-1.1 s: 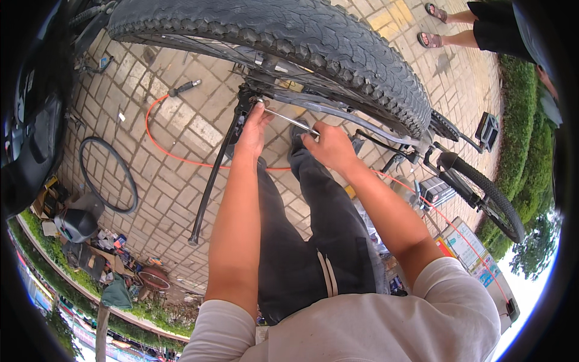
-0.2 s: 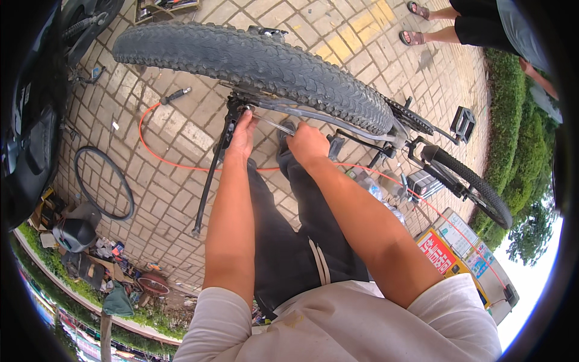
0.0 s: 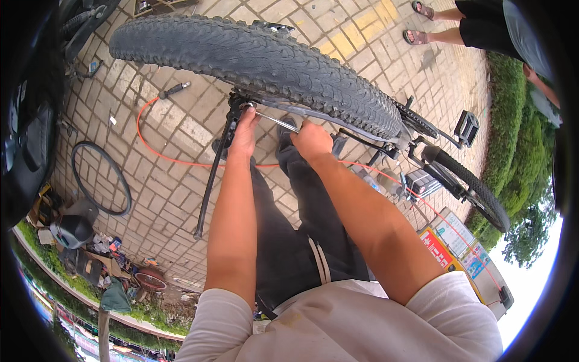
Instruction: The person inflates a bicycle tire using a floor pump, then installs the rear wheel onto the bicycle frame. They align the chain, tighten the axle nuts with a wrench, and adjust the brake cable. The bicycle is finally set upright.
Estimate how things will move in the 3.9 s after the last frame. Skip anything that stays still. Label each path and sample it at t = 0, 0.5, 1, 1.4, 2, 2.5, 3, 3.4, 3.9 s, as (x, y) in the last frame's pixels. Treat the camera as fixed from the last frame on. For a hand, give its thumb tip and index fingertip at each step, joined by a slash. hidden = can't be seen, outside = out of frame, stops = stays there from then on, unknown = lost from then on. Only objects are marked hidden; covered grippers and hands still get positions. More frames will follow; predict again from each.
silver L-shaped socket wrench: (276, 120) (277, 120) hidden hidden hidden hidden (272, 114) (266, 117) (298, 163)
left hand: (253, 110)/(249, 101) (252, 109)/(251, 105) (251, 111)/(249, 105) (234, 121)/(239, 116) (248, 115)/(250, 112) (251, 121)/(250, 121) (252, 110)/(254, 107) (231, 172)/(222, 164) (177, 204)/(175, 195)
right hand: (294, 135)/(304, 131) (291, 129)/(300, 123) (289, 126)/(299, 116) (288, 125)/(297, 116) (292, 127)/(299, 119) (277, 121)/(284, 114) (283, 117)/(288, 112) (279, 126)/(282, 124) (299, 178)/(302, 179)

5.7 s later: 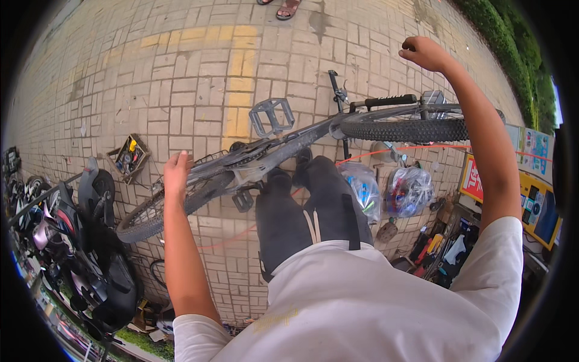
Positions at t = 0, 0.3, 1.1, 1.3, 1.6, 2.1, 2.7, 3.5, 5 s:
gray mountain bicycle: (267, 158) (267, 158) (287, 162) (285, 157) (282, 159) (267, 84) (295, 11) (282, 46) (209, 34)
left hand: (186, 149)/(191, 152) (206, 141)/(206, 150) (254, 168)/(248, 176) (256, 173)/(252, 177) (253, 176)/(252, 177) (214, 98)/(213, 101) (192, 44)/(195, 46) (234, 58)/(227, 57) (191, 176)/(204, 176)
right hand: (403, 55)/(408, 52) (390, 85)/(399, 80) (380, 123)/(389, 120) (382, 124)/(391, 124) (388, 124)/(391, 125) (409, 71)/(413, 72) (403, 37)/(407, 38) (376, 46)/(389, 51) (313, 6)/(235, 13)

